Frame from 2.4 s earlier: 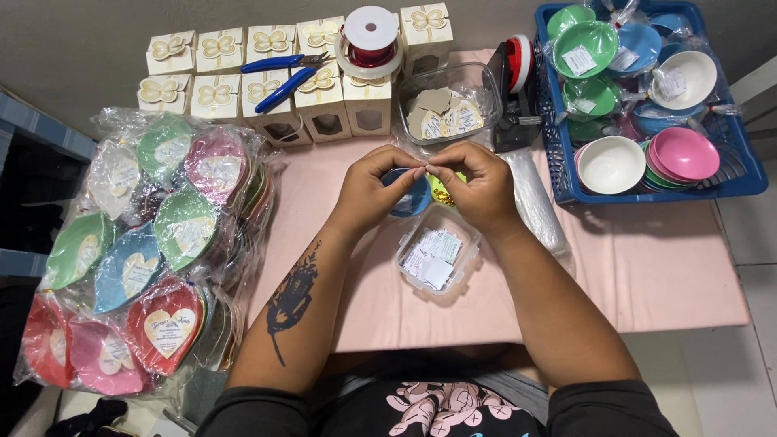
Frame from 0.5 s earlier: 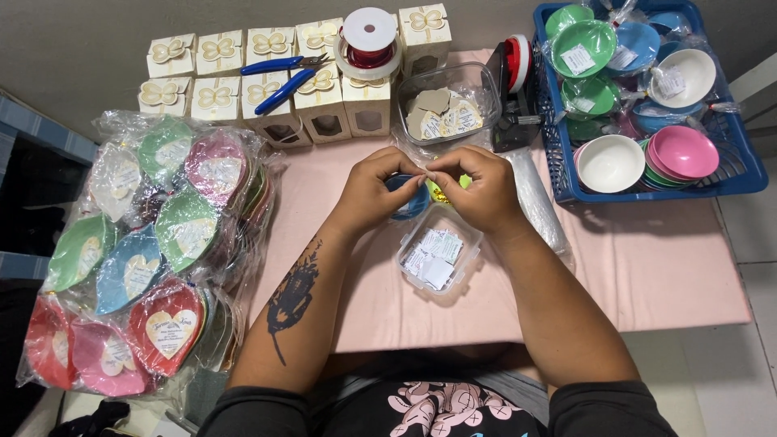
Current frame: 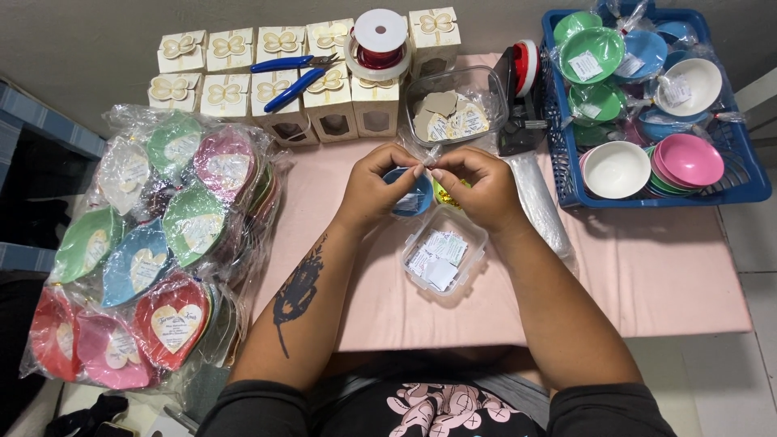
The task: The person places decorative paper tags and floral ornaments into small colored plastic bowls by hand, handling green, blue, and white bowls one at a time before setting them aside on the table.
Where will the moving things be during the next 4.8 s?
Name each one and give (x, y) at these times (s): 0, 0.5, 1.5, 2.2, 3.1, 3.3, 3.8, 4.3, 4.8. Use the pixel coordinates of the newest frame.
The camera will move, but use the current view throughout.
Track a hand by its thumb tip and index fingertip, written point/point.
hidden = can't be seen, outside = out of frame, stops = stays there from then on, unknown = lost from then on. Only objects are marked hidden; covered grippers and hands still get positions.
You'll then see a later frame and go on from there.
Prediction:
blue bowl wrapped in clear plastic: (412, 193) (416, 190) (420, 186) (400, 179) (411, 192) (408, 199) (415, 181) (427, 143) (416, 169)
left hand: (421, 171)/(419, 167) (426, 172)/(423, 168) (427, 162)/(423, 171) (422, 168)/(415, 165) (419, 165)/(421, 174) (418, 169)/(411, 178) (403, 157)/(410, 149) (357, 139)/(385, 134) (397, 154)/(408, 148)
right hand: (434, 172)/(434, 164) (434, 172)/(437, 169) (436, 166)/(437, 172) (442, 161)/(432, 147) (432, 166)/(432, 162) (428, 173)/(429, 167) (437, 160)/(443, 150) (457, 152)/(448, 159) (447, 167)/(446, 172)

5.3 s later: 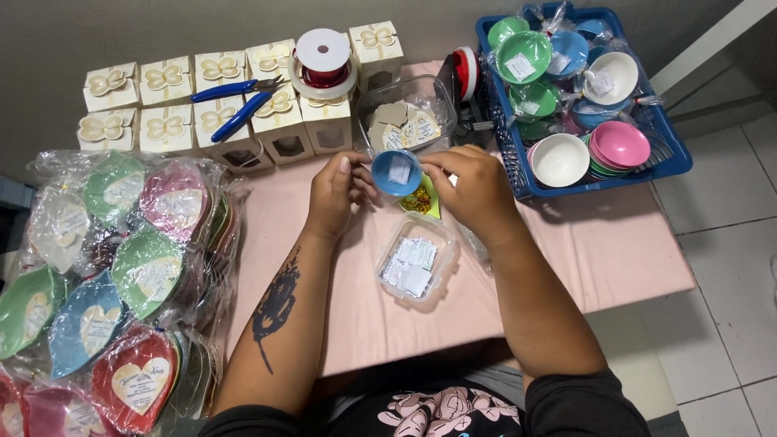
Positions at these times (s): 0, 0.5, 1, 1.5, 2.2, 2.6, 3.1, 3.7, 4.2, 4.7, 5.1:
blue bowl wrapped in clear plastic: (396, 172) (681, 77) (657, 146) stops
left hand: (344, 158)/(372, 160) (362, 153)/(384, 161) (361, 154)/(382, 162) (366, 164)/(380, 171) (371, 164)/(385, 173) (373, 166)/(387, 175) stops
right hand: (425, 166)/(421, 163) (733, 91)/(735, 80) (711, 129)/(742, 95) (530, 262)/(534, 261) (515, 248)/(511, 239) (514, 240)/(513, 239) (501, 240)/(492, 220) (500, 234)/(499, 246) (512, 246)/(514, 264) (515, 250)/(515, 246) (516, 256)/(512, 253)

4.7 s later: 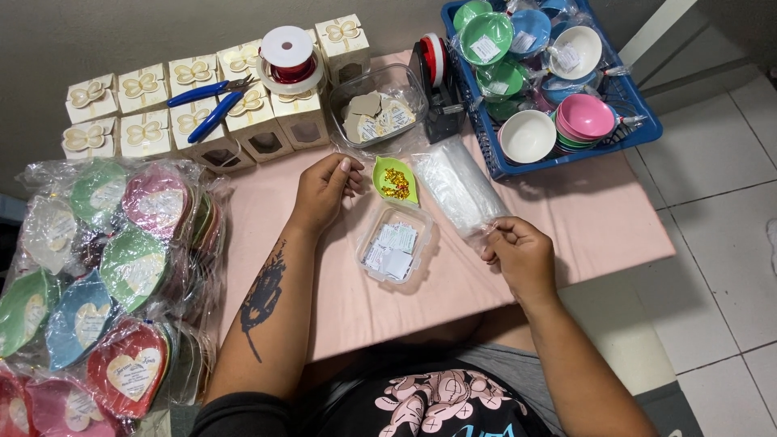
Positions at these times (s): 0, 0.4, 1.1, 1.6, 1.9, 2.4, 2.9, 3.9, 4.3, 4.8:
clear plastic bag: (466, 200) (465, 201) (464, 203) (475, 232) (517, 255) (389, 177) (368, 152) (359, 164) (353, 169) (362, 175)
left hand: (347, 161)/(361, 168) (347, 161)/(361, 169) (345, 160)/(360, 169) (344, 161)/(359, 169) (342, 161)/(357, 169) (370, 184)/(367, 169) (339, 160)/(336, 163) (339, 166)/(349, 146) (323, 154)/(345, 146) (336, 155)/(349, 135)
right hand: (491, 232)/(491, 227) (490, 237)/(488, 235) (485, 242)/(484, 239) (501, 257)/(518, 272) (565, 226)/(561, 244) (411, 152)/(413, 143) (394, 134)/(399, 129) (358, 194)/(350, 181) (352, 204)/(362, 205) (512, 124)/(511, 113)

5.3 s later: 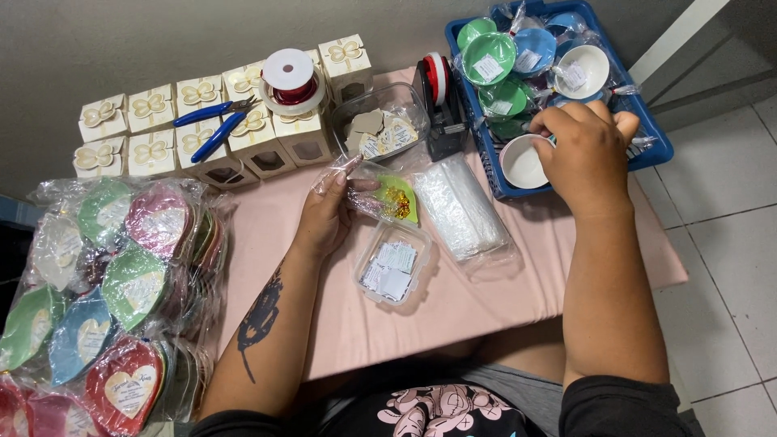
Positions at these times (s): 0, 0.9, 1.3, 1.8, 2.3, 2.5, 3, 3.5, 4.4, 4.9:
clear plastic bag: (364, 188) (342, 174) (341, 175) (341, 175) (344, 174) (348, 172) (359, 168) (368, 170) (349, 166) (350, 169)
small white bowl: (526, 161) (397, 171) (383, 173) (379, 174) (374, 175) (376, 171) (380, 168) (356, 179) (329, 181) (328, 183)
left hand: (344, 176)/(359, 158) (323, 167)/(333, 143) (359, 181)/(341, 146) (377, 189)/(347, 142) (351, 177)/(340, 162) (358, 177)/(339, 163) (337, 169)/(332, 167) (348, 176)/(337, 158) (331, 166)/(333, 151) (331, 171)/(334, 152)
right hand: (535, 143)/(537, 133) (423, 153)/(426, 154) (407, 153)/(409, 149) (400, 153)/(402, 145) (402, 154)/(397, 149) (398, 151)/(397, 145) (411, 140)/(411, 140) (394, 154)/(407, 146) (385, 207)/(380, 190) (399, 288)/(385, 254)

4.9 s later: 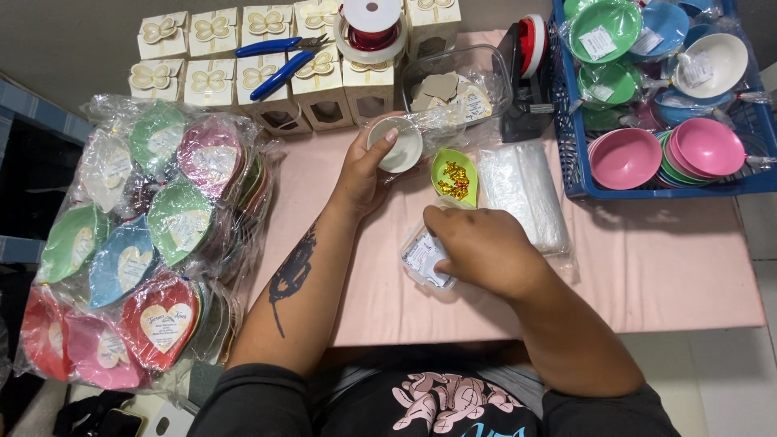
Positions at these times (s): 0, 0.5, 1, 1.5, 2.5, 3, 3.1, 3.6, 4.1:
clear plastic bag: (415, 134) (419, 134) (420, 134) (427, 130) (429, 140) (432, 139) (433, 139) (431, 144) (427, 145)
small white bowl: (395, 144) (399, 146) (398, 143) (400, 141) (408, 147) (411, 146) stops
small white paper tag: hidden hidden (460, 194) (489, 128) (459, 133) (455, 136) (455, 134) (437, 145) (421, 154)
left hand: (396, 132)/(400, 112) (394, 134)/(405, 114) (390, 129)/(398, 115) (391, 125)/(398, 111) (406, 133)/(410, 119) (408, 133)/(409, 119) (408, 134)/(409, 120) (409, 135)/(411, 121) (416, 138)/(420, 118)
right hand: (445, 270)/(437, 232) (445, 260)/(442, 250) (449, 195)/(447, 187) (485, 133)/(499, 132) (474, 134)/(475, 120) (473, 138)/(476, 122) (473, 134)/(478, 121) (467, 139)/(464, 141) (452, 148)/(456, 140)

